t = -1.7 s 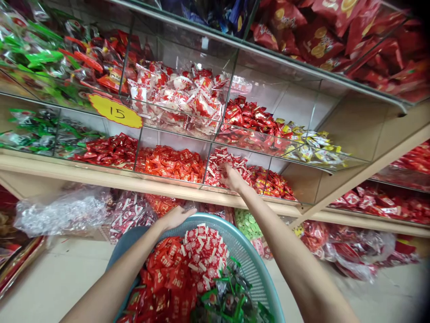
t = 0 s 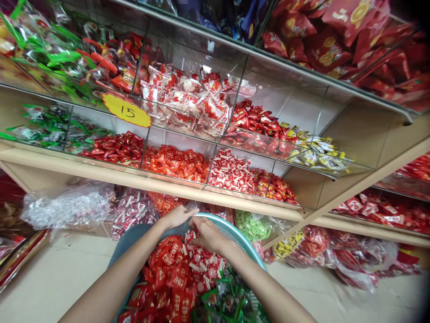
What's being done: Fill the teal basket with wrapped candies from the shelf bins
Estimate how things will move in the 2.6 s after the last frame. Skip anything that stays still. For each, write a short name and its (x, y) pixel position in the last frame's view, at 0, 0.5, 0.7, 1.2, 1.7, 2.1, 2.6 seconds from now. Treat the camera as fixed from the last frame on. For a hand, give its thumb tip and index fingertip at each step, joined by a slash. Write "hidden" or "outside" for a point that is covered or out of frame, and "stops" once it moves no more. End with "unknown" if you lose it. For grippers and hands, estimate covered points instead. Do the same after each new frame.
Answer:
right hand: (191, 243)/(190, 229) (221, 187)/(223, 187) (228, 181)/(232, 177) (228, 185)/(227, 178) (227, 185)/(224, 177) stops

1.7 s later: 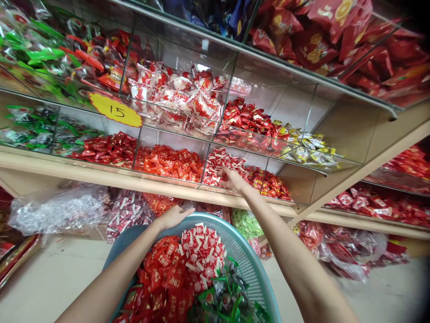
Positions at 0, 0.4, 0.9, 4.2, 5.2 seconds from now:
right hand: (222, 184)/(219, 177) (222, 184)/(218, 176) (221, 186)/(217, 176) (226, 181)/(231, 178) (215, 278)/(207, 280)

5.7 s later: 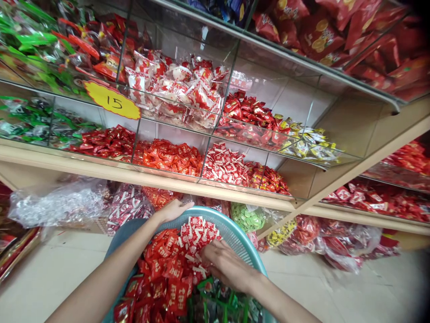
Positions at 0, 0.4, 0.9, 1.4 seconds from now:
right hand: (212, 264)/(206, 267) (228, 201)/(225, 199) (232, 177)/(235, 172) unknown

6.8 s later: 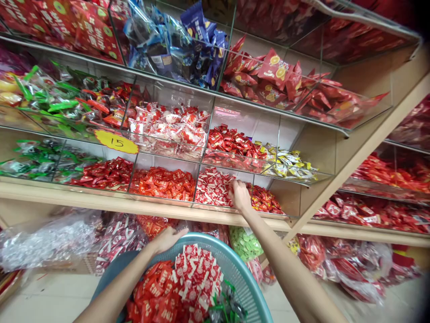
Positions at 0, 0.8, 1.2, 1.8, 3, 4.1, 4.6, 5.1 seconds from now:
teal plastic basket: hidden (190, 309) (189, 312) (190, 307) (189, 314) (188, 318) (189, 311) (189, 306)
red and white wrapped candy: (233, 182) (229, 199) (204, 258) hidden hidden hidden hidden hidden
right hand: (232, 190)/(230, 187) (228, 199)/(227, 198) (205, 267)/(202, 265) (217, 219)/(214, 217) (226, 205)/(230, 201) (218, 303)/(212, 295) (225, 218)/(226, 216) (225, 206)/(225, 202)

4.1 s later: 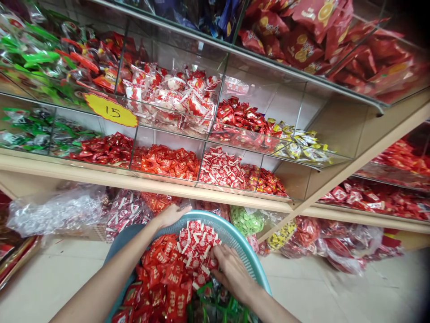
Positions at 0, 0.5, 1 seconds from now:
teal plastic basket: (191, 280) (191, 275) (192, 271)
right hand: (219, 270)/(213, 264) (230, 197)/(230, 195) (229, 186)/(229, 182)

